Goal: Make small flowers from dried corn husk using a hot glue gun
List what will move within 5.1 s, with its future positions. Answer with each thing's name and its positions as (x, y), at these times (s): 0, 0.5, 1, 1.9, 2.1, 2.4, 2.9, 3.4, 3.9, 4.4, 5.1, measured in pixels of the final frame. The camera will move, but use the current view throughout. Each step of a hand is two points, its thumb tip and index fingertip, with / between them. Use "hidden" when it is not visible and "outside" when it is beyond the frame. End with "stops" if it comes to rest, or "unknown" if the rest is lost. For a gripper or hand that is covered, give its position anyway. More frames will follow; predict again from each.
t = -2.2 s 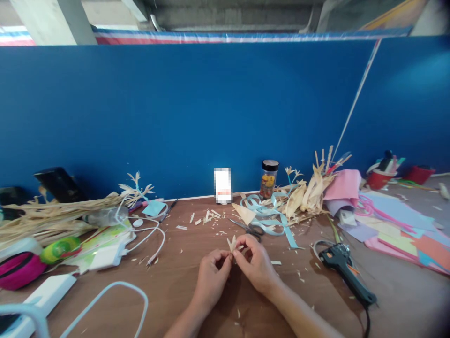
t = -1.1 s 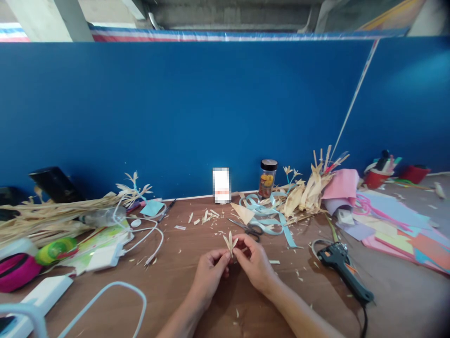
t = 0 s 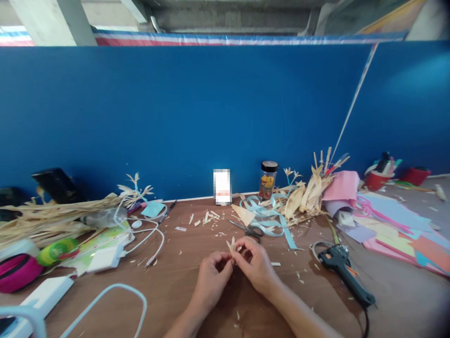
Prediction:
left hand: (234, 258)/(238, 258) (233, 257)/(233, 267) (233, 258)/(234, 268) (231, 254)/(233, 259) (230, 252)/(232, 258) (232, 254)/(235, 256) (231, 253)/(234, 259) (232, 256)/(233, 265) (232, 256)/(235, 268) (232, 254)/(234, 261) (234, 256)/(238, 262)
right hand: (235, 251)/(234, 252) (234, 253)/(231, 252) (233, 253)/(232, 252) (235, 250)/(234, 238) (236, 249)/(232, 246) (235, 250)/(231, 250) (235, 251)/(231, 251) (234, 252)/(231, 253) (234, 252)/(232, 253) (234, 250)/(234, 252) (234, 252)/(239, 249)

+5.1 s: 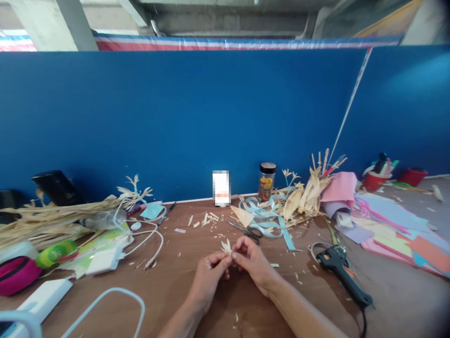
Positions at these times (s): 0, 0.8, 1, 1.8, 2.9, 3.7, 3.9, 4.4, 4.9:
left hand: (232, 258)/(236, 263) (228, 253)/(231, 260) (228, 254)/(230, 262) (228, 254)/(231, 256) (227, 253)/(231, 254) (227, 253)/(231, 254) (227, 252)/(231, 254) (226, 251)/(229, 253) (229, 255)/(232, 256)
right hand: (233, 254)/(237, 250) (230, 254)/(234, 255) (229, 255)/(234, 254) (229, 254)/(234, 255) (228, 254)/(230, 253) (227, 254)/(228, 253) (227, 254)/(229, 253) (232, 250)/(233, 243) (235, 249)/(234, 245)

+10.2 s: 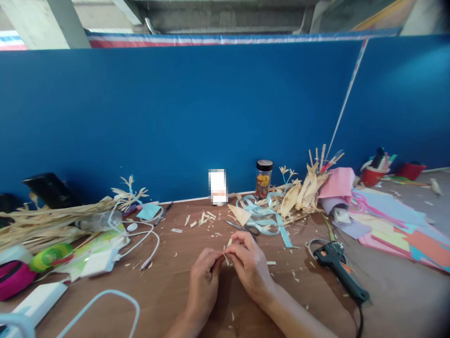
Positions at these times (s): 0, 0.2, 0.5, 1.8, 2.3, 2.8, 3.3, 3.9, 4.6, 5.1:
left hand: (223, 258)/(231, 256) (223, 258)/(230, 260) (224, 257)/(231, 260) (226, 257)/(232, 259) (226, 258)/(229, 267) (226, 259)/(232, 261) (225, 259)/(229, 266) (225, 257)/(231, 254) (225, 256)/(232, 255) (220, 253)/(225, 250)
right hand: (234, 252)/(227, 253) (233, 253)/(226, 253) (233, 252)/(226, 252) (233, 252)/(226, 251) (231, 252)/(227, 252) (234, 251)/(231, 254) (232, 252)/(229, 253) (232, 250)/(226, 248) (232, 252)/(227, 252) (236, 251)/(230, 241)

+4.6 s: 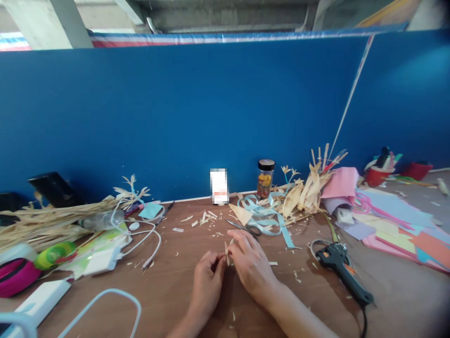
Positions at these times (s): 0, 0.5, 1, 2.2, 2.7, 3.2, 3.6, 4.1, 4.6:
left hand: (226, 256)/(233, 255) (221, 253)/(227, 249) (223, 253)/(229, 249) (226, 255)/(230, 258) (224, 255)/(226, 261) (226, 255)/(229, 259) (224, 254)/(228, 259) (224, 256)/(228, 261) (227, 258)/(229, 266)
right hand: (233, 252)/(228, 252) (237, 251)/(232, 241) (232, 252)/(226, 251) (237, 248)/(233, 249) (237, 249)/(231, 252) (237, 246)/(233, 248) (236, 249)/(230, 251) (236, 248)/(232, 241) (236, 249)/(231, 252)

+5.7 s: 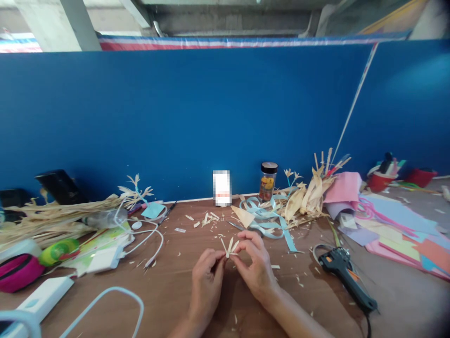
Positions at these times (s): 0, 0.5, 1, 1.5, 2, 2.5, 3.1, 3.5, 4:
left hand: (226, 257)/(232, 254) (225, 258)/(230, 253) (231, 261)/(234, 258) (227, 262)/(233, 260) (226, 261)/(232, 260) (229, 260)/(232, 260) (229, 258)/(229, 265) (228, 257)/(227, 264) (230, 258)/(229, 260)

